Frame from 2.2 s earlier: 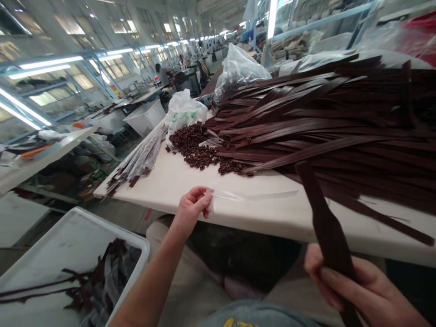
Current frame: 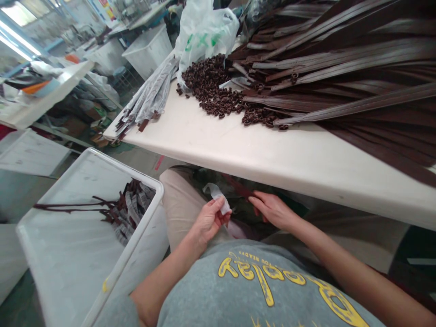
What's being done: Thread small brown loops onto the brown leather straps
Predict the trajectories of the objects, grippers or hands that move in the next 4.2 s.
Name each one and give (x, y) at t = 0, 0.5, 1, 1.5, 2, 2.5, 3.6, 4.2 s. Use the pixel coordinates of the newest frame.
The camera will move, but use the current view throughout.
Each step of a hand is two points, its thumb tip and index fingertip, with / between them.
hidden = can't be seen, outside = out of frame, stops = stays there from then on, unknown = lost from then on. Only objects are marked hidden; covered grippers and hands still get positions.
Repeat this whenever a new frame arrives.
brown leather strap: (247, 193) (281, 237) (278, 233) (277, 231) (276, 236) (259, 217) (265, 215) (272, 223)
clear plastic sleeve: (218, 195) (222, 189) (223, 189) (223, 188) (223, 188) (238, 196) (242, 198) (258, 211)
left hand: (226, 196)/(224, 202) (228, 187)/(227, 194) (228, 187)/(229, 194) (228, 188)/(229, 194) (229, 189)/(228, 194) (253, 208)/(249, 208) (261, 211)/(259, 207) (249, 199)/(254, 199)
right hand: (247, 198)/(252, 207) (295, 249)/(304, 271) (288, 242)/(294, 265) (287, 242)/(293, 264) (285, 244)/(291, 265) (258, 219)/(265, 234) (266, 218)/(274, 232) (273, 226)/(283, 242)

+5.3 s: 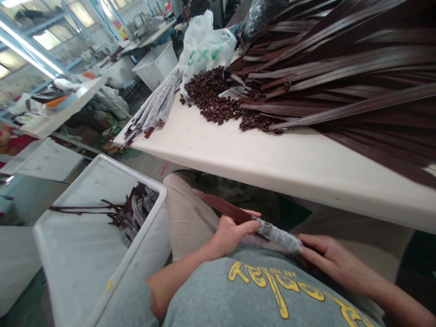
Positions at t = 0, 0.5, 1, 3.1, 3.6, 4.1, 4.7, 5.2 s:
brown leather strap: (252, 222) (261, 222) (307, 241) hidden hidden hidden (322, 227) (303, 224)
clear plastic sleeve: (279, 236) (283, 237) hidden hidden hidden hidden (427, 276) (415, 278)
small brown loop: hidden hidden hidden hidden hidden (247, 132) (271, 201) (271, 207)
left hand: (262, 224)/(261, 216) (256, 213)/(254, 203) (259, 214)/(256, 205) (243, 136)/(247, 137) (244, 110)/(242, 109) (249, 131)/(244, 126) (277, 203)/(274, 198) (275, 213)/(276, 206)
right hand: (293, 249)/(299, 259) (284, 243)/(287, 257) unknown

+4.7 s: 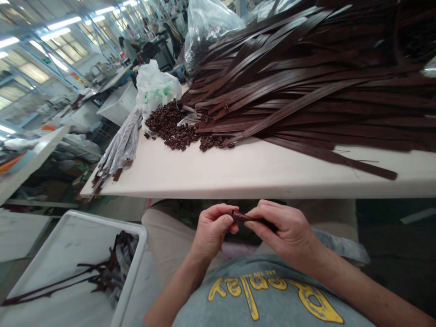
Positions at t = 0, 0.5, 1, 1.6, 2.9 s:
brown leather strap: (272, 227) (264, 227) (247, 227) (256, 232) (248, 226)
clear plastic sleeve: (341, 246) (342, 248) (340, 255) hidden (264, 233)
small brown loop: (232, 214) (237, 220) (230, 220) (241, 223) (218, 208)
left hand: (235, 217)/(236, 210) (240, 225)/(240, 217) (235, 225)/(237, 219) (234, 228)/(236, 220) (217, 210)/(221, 199)
right hand: (250, 220)/(245, 225) (250, 226)/(245, 226) (249, 229)/(256, 239) (263, 238)/(262, 237) (285, 251)/(289, 259)

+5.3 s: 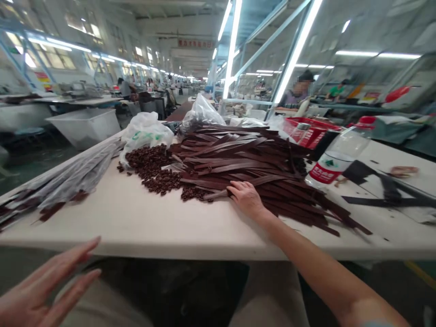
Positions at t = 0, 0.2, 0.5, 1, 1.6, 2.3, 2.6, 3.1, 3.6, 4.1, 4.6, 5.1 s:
brown leather strap: (253, 183) (267, 179) (270, 213) (260, 293) (225, 304) (250, 303) (249, 303) (251, 298) (275, 289) (279, 292) (272, 275) (262, 285)
small brown loop: hidden hidden hidden hidden hidden hidden hidden hidden hidden hidden (205, 247) (206, 270)
right hand: (233, 193)/(228, 188) (232, 192)/(228, 192) (229, 236)/(225, 237) (301, 297)/(302, 303) (232, 301)/(227, 308) (220, 301)/(215, 296) (219, 299)/(218, 302) (222, 297)/(222, 306) (235, 282)/(234, 290) (236, 284)/(236, 291) (239, 264)/(238, 271) (221, 274)/(218, 281)

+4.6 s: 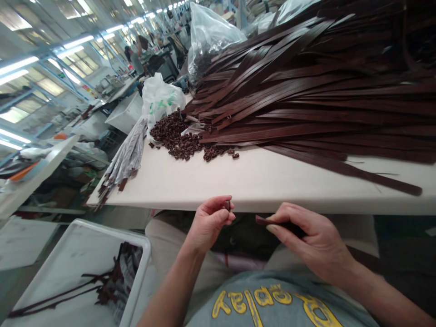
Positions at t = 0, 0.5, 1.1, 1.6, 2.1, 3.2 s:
brown leather strap: (320, 241) (299, 249) (294, 252) (291, 253) (265, 246) (253, 248)
small brown loop: (228, 206) (230, 227) (231, 232) (243, 236) (242, 239) (257, 248)
left hand: (230, 211)/(228, 198) (234, 232)/(233, 221) (231, 235)/(231, 228) (243, 242)/(242, 233) (242, 246)/(240, 236) (259, 257)/(256, 248)
right hand: (271, 223)/(270, 229) (246, 232)/(243, 237) (250, 239)/(245, 236) (248, 240)/(245, 242) (259, 247)/(261, 255) (256, 251)/(268, 265)

